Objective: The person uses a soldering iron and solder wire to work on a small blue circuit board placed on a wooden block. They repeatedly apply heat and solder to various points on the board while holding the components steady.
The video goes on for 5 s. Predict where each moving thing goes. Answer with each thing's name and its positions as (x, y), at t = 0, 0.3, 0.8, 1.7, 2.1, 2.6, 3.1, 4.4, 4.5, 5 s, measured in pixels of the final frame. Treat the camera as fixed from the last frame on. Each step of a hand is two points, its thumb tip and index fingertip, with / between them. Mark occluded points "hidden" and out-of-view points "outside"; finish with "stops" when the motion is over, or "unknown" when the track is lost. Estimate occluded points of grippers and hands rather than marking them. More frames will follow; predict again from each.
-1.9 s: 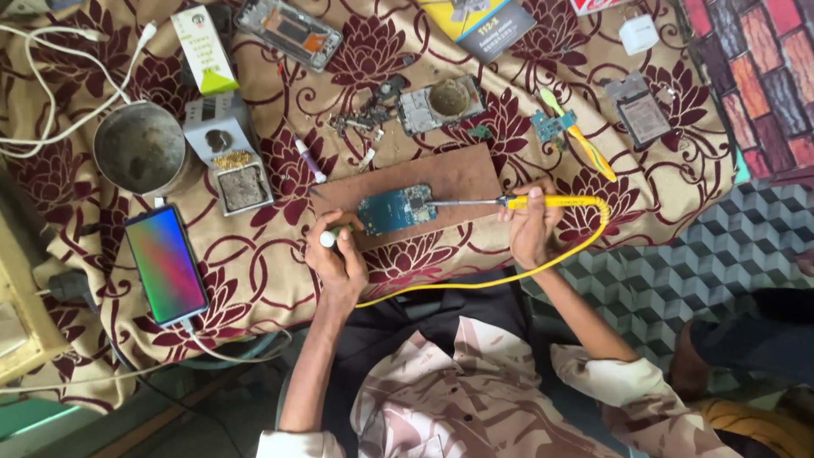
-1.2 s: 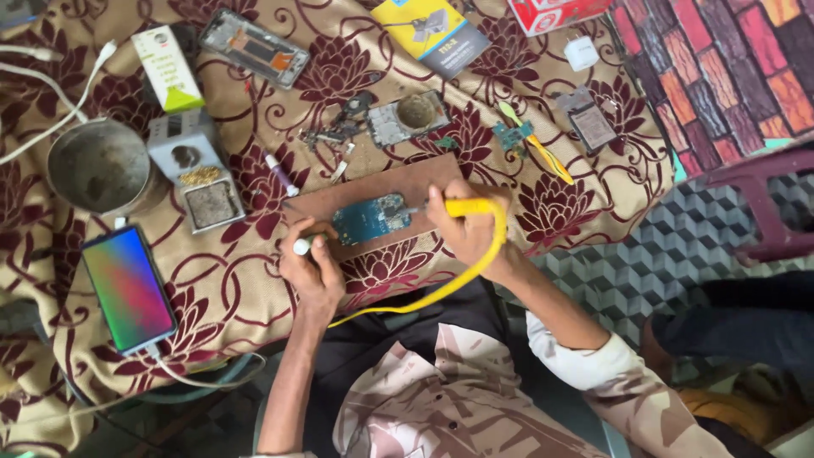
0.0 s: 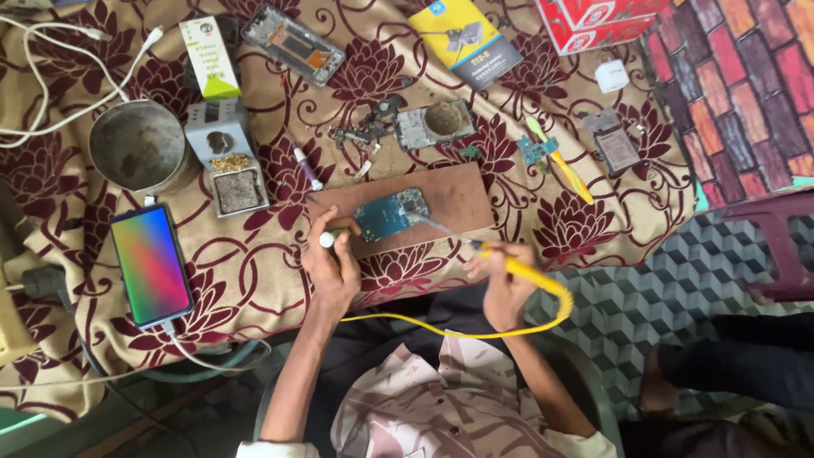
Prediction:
yellow soldering iron: (493, 253) (474, 242) (489, 268) (538, 212) (497, 152) (476, 157) (489, 182) (479, 217) (479, 217) (463, 222)
green screwdriver with white cap: (332, 238) (332, 238) (331, 239) (331, 235) (332, 234) (334, 235) (326, 231) (315, 234) (316, 234) (293, 234)
left hand: (342, 230)/(333, 208) (343, 229)/(333, 206) (342, 232)/(330, 210) (336, 228)/(328, 203) (339, 228)/(329, 203) (341, 231)/(331, 204) (333, 228)/(323, 204) (320, 236)/(315, 219) (322, 236)/(316, 218) (299, 238)/(291, 217)
right hand: (495, 250)/(493, 245) (488, 239)/(472, 240) (505, 266)/(492, 267) (534, 219)/(548, 204) (491, 142)/(490, 146) (467, 149)/(472, 151) (492, 182)/(487, 177) (487, 207)/(479, 216) (487, 205)/(479, 217) (469, 209)/(466, 218)

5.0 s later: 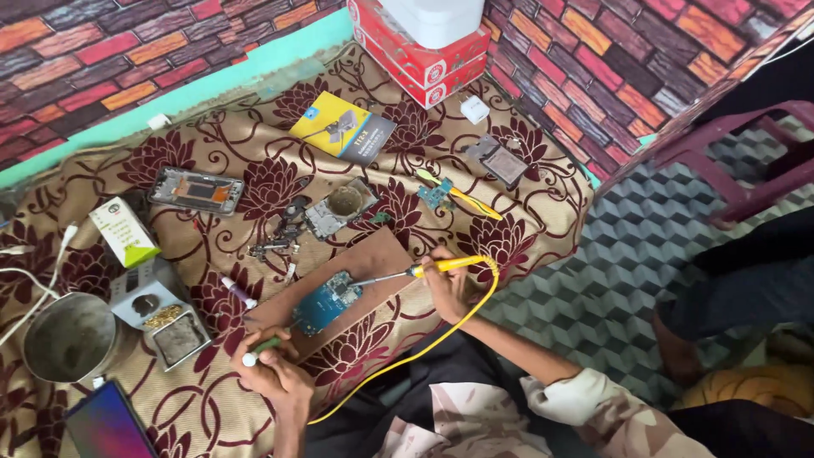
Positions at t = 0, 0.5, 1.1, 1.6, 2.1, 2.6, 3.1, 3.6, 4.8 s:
yellow soldering iron: (424, 270) (445, 262) (459, 266) (451, 267) (455, 260) (446, 253) (443, 244) (441, 257) (436, 283)
green screwdriver with white cap: (263, 349) (283, 342) (287, 350) (283, 348) (285, 341) (297, 335) (291, 323) (270, 320) (272, 315)
left hand: (270, 350)/(258, 333) (289, 344)/(282, 326) (288, 354)/(286, 335) (285, 349)/(278, 333) (282, 346)/(283, 329) (296, 339)/(300, 322) (287, 327)/(292, 314) (266, 325)/(270, 311) (262, 322)/(271, 308)
right hand: (423, 255)/(425, 265) (447, 250)/(448, 262) (461, 256)/(466, 263) (455, 254)/(458, 262) (459, 249)/(461, 260) (451, 241)/(451, 254) (447, 232)/(449, 243) (446, 246)/(447, 258) (440, 270)/(450, 280)

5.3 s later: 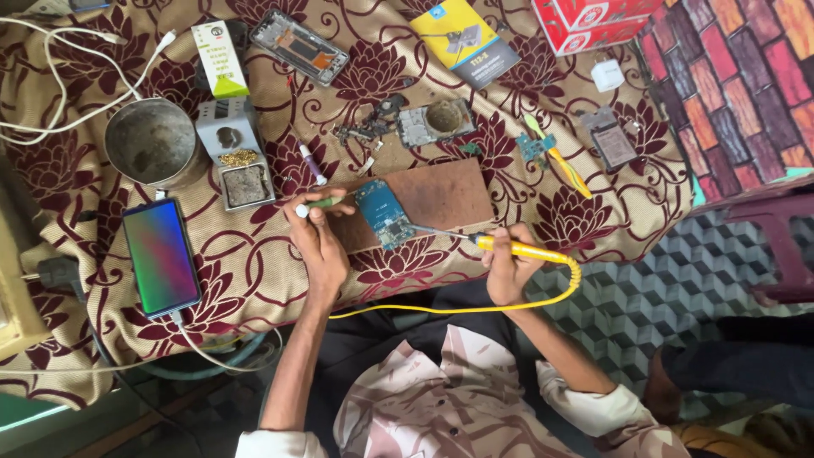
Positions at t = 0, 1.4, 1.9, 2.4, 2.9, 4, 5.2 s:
yellow soldering iron: (487, 242) (484, 219) (488, 224) (484, 226) (481, 227) (477, 235) (478, 245)
green screwdriver with white cap: (320, 204) (318, 224) (319, 224) (320, 224) (317, 226) (320, 231) (329, 227)
left hand: (313, 204)/(323, 196) (304, 225)/(317, 216) (306, 224)/(318, 214) (307, 224)/(321, 215) (304, 226)/(317, 217) (315, 232)/(315, 217) (324, 227)/(326, 213)
right hand: (498, 230)/(496, 240) (499, 222)/(484, 214) (504, 232)/(488, 219) (498, 230)/(483, 221) (495, 227)/(481, 224) (490, 224)/(485, 229) (487, 234)/(489, 237)

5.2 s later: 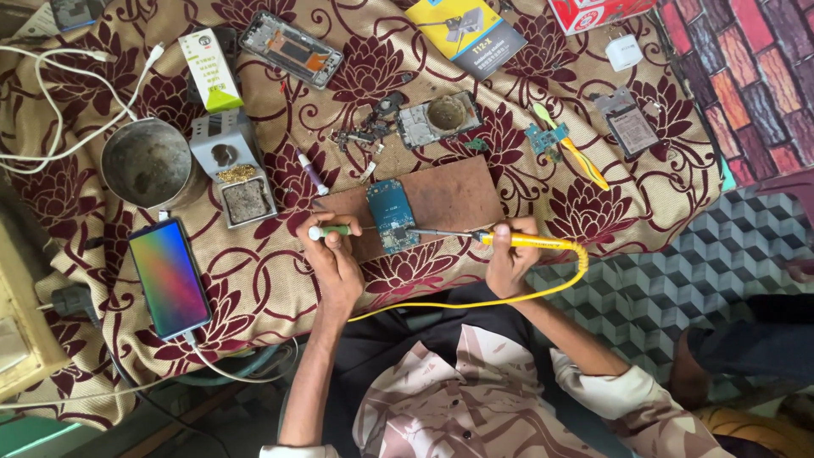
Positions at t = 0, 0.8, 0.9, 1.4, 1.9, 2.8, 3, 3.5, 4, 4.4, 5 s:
yellow soldering iron: (491, 238) (483, 231) (485, 231) (488, 228) (490, 226) (460, 215) (457, 229) (482, 202) (514, 145) (478, 142) (482, 153)
green screwdriver with white cap: (337, 230) (339, 226) (339, 225) (342, 224) (343, 225) (349, 224) (346, 224) (347, 222) (326, 219) (324, 218) (314, 220)
left hand: (331, 232)/(333, 216) (333, 228)/(335, 212) (334, 229)/(335, 214) (336, 225)/(338, 210) (337, 225)/(340, 209) (344, 223)/(347, 212) (340, 226)/(344, 215) (339, 223)/(342, 212) (320, 221)/(324, 211) (319, 222)/(320, 214) (308, 220)/(313, 212)
right hand: (499, 226)/(502, 229) (492, 218)/(498, 228) (496, 215)/(499, 227) (497, 211)/(500, 223) (499, 212)/(502, 223) (439, 199)/(468, 227) (435, 209)/(464, 239) (481, 188)/(495, 201) (505, 139)/(510, 137) (463, 137)/(465, 128) (486, 163)/(485, 144)

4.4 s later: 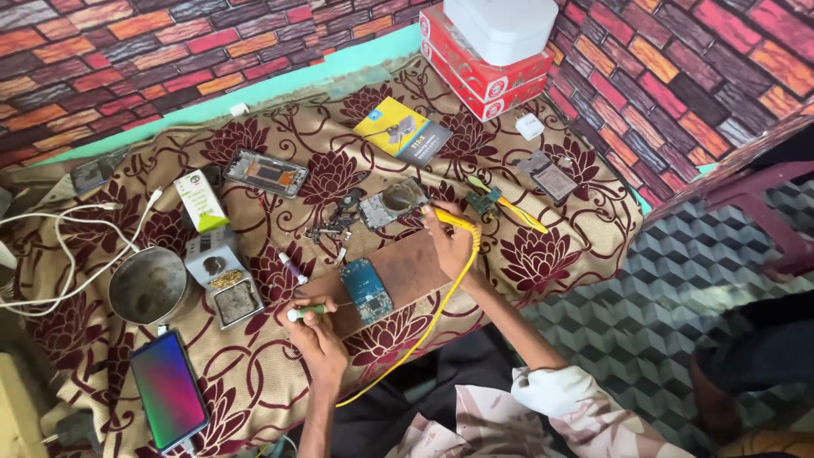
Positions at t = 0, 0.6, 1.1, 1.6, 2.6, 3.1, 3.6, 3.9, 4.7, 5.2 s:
yellow soldering iron: (440, 215) (445, 224) (468, 266) (454, 283) (425, 278) (425, 289) (452, 212) (456, 205) (467, 285) (489, 269)
green screwdriver with white cap: (313, 309) (304, 313) (310, 319) (307, 325) (323, 311) (309, 316) (324, 312) (334, 312) (326, 311) (323, 316)
left hand: (308, 313)/(309, 306) (298, 314)/(303, 306) (302, 321)/(306, 311) (300, 326)/(302, 318) (314, 316)/(315, 306) (303, 319)/(306, 309) (317, 313)/(320, 305) (328, 314)/(330, 305) (319, 310)/(322, 302) (315, 316)/(318, 308)
right hand: (426, 214)/(426, 205) (450, 232)/(446, 216) (478, 248)/(471, 259) (464, 270)/(463, 276) (415, 276)/(432, 276) (414, 290)/(429, 290) (451, 207)/(453, 213) (455, 201)/(456, 206) (486, 281)/(472, 270) (504, 255)/(493, 264)

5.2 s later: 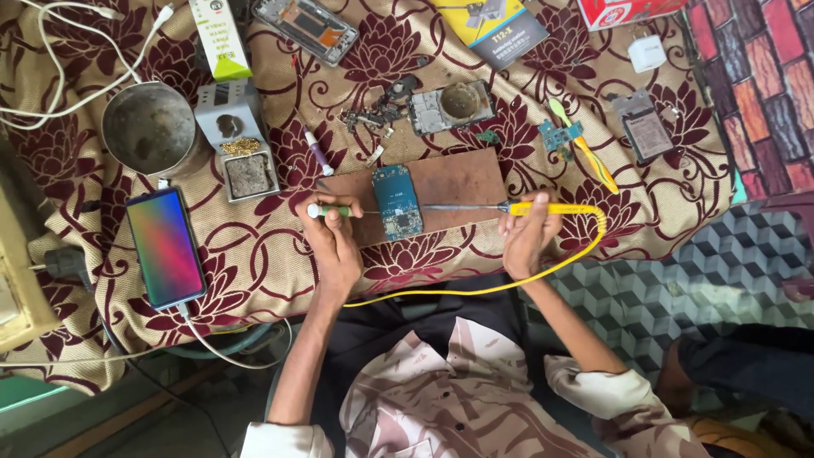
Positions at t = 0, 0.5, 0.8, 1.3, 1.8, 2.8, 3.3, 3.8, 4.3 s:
yellow soldering iron: (519, 209) (510, 219) (506, 218) (499, 221) (488, 233) (473, 196) (479, 227) (511, 127) (504, 130)
right hand: (541, 199)/(524, 204) (534, 206)/(520, 213) (527, 208)/(513, 213) (516, 212)/(505, 214) (498, 225)/(504, 234) (466, 181)/(477, 192) (483, 219)/(486, 224) (508, 123)/(513, 123) (506, 123)/(507, 128)

